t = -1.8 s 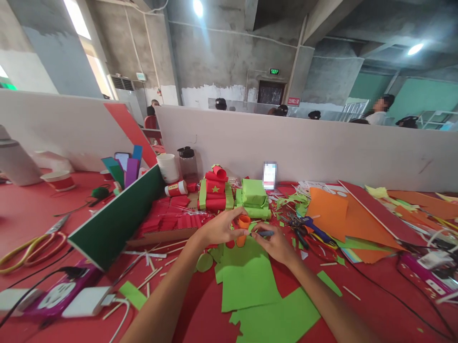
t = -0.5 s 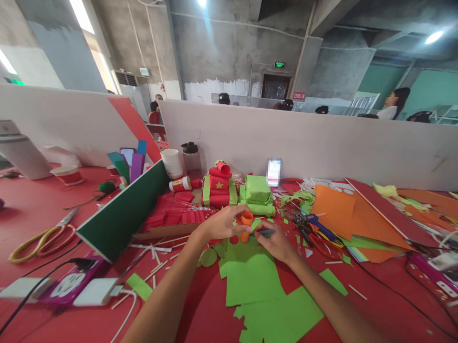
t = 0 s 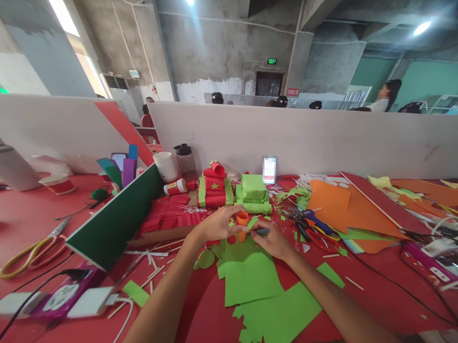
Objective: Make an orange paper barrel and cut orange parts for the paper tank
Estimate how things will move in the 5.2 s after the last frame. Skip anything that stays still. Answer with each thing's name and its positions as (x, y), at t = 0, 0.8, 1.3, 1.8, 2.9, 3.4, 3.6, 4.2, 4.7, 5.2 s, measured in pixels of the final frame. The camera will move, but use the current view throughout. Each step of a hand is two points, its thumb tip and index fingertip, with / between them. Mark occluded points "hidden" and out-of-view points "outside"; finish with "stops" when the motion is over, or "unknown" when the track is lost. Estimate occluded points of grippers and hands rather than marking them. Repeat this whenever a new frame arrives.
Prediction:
orange paper tube: (242, 226) (242, 226) (242, 226) (241, 224) (232, 203) stops
left hand: (249, 229)/(247, 221) (249, 229)/(247, 221) (248, 228)/(247, 220) (247, 224)/(245, 216) (236, 199)/(230, 193) stops

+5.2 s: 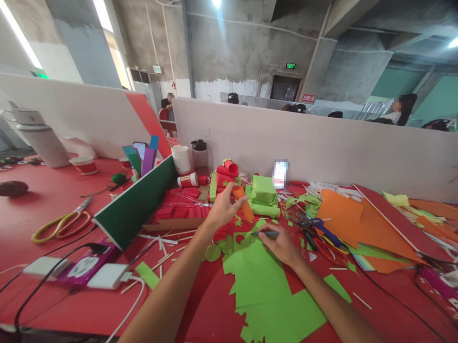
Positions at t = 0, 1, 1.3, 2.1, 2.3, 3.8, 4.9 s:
orange paper tube: (243, 204) (243, 204) (243, 204) (244, 204) (244, 204) (244, 204) (256, 206)
gray marker pen: (268, 234) (268, 234) (267, 235) (267, 236) (267, 237) (266, 236) (302, 219)
right hand: (259, 234)/(258, 236) (259, 235)/(257, 236) (258, 236)/(255, 237) (258, 239)/(256, 242) (258, 238)/(257, 242) (257, 237)/(255, 238) (293, 215)/(286, 207)

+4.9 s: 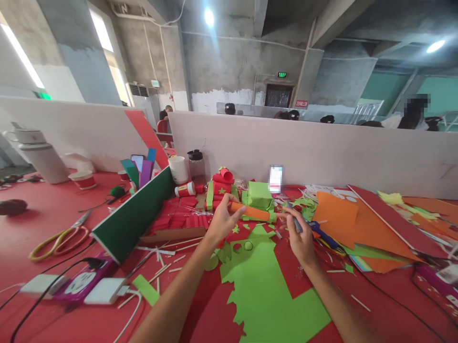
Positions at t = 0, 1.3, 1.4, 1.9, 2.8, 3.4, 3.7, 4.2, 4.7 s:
orange paper tube: (251, 212) (268, 228) stops
gray marker pen: (296, 223) (301, 215) (299, 215) (278, 227) (276, 223) (282, 223) (297, 221) (283, 218) (277, 217)
left hand: (245, 208)/(238, 205) (248, 235)/(248, 238) (253, 230)/(254, 234) (260, 224)/(261, 222) (255, 220)/(255, 223) (250, 214)/(248, 224) (249, 215)/(246, 222) (253, 234)/(258, 226) (246, 226)/(250, 222)
right hand: (287, 219)/(281, 212) (294, 214)/(292, 218) (294, 212)/(289, 216) (266, 223)/(261, 222) (271, 220)/(262, 215) (271, 220)/(271, 224) (287, 213)/(286, 225) (289, 233)/(279, 230) (289, 237)/(274, 233)

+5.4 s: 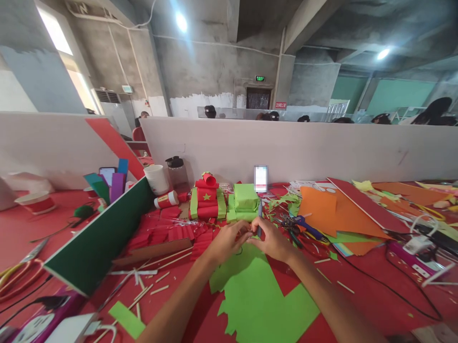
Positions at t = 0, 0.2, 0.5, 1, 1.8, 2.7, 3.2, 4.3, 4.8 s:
gray marker pen: (260, 218) (263, 214) (258, 224) (256, 229) (255, 232) (262, 237) (263, 239) (275, 244) (275, 244)
green paper sheet with traced circles: (248, 278) (248, 278) (248, 278) (248, 278) (248, 278) (248, 278) (249, 278) (247, 265) (246, 266)
blue-handled tool: (308, 228) (308, 228) (308, 228) (308, 228) (308, 228) (308, 228) (308, 228) (304, 222) (309, 215)
left hand: (251, 234)/(252, 234) (243, 226)/(244, 227) (240, 223)/(242, 223) (242, 227)/(246, 227) (246, 232)/(249, 231) (235, 251)/(237, 244) (238, 256)/(240, 247) (237, 239)/(244, 237) (238, 239)/(245, 238)
right hand: (250, 238)/(255, 234) (255, 232)/(258, 235) (262, 232)/(253, 227) (263, 233)/(257, 229) (261, 236)/(254, 232) (270, 240)/(263, 242) (264, 243)/(261, 245) (303, 232)/(299, 226) (314, 225)/(310, 216)

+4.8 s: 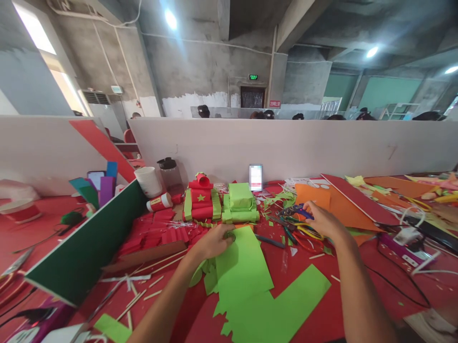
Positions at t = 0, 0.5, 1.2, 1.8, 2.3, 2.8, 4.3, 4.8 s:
green paper sheet with traced circles: (241, 265) (247, 262) (252, 235) (241, 208) (221, 192) (218, 191) (216, 195) (218, 195)
scissors with red and yellow handles: (303, 235) (303, 235) (296, 220) (286, 220) (279, 237) (249, 243) (241, 242) (241, 239)
left hand: (233, 238)/(241, 237) (238, 239)/(240, 240) (235, 223)/(230, 222) (226, 214)/(219, 220) (224, 209)/(224, 212) (223, 209)/(224, 221) (227, 211)/(228, 217) (231, 213)/(231, 216)
right hand: (309, 221)/(305, 212) (297, 214)/(297, 211) (304, 232)/(295, 219) (283, 216)/(276, 215) (286, 229)/(276, 241) (249, 241)/(241, 246) (235, 239)/(235, 240) (238, 236)/(238, 239)

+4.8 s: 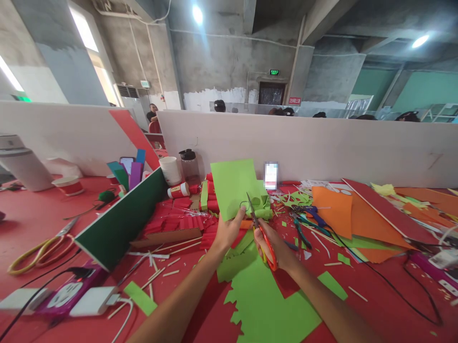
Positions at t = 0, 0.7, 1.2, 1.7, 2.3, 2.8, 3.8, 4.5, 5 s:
green paper sheet with traced circles: (236, 189) (239, 189) (240, 187) (246, 190) (247, 189) (251, 192) (255, 191) (259, 196) (261, 198)
scissors with red and yellow handles: (260, 234) (261, 233) (261, 233) (266, 232) (268, 232) stops
left hand: (246, 208)/(245, 211) (245, 207)/(244, 216) (245, 206)/(243, 218) (247, 208)/(243, 213) (247, 208)/(243, 214) (249, 211)/(246, 214) (247, 207)/(244, 198) stops
right hand: (253, 231)/(251, 234) (253, 231)/(250, 232) (254, 230)/(250, 232) (259, 230)/(256, 232) (265, 230)/(256, 230) (262, 232)/(263, 236) (261, 229)/(259, 233) (262, 236)/(268, 233) (267, 235)/(260, 221)

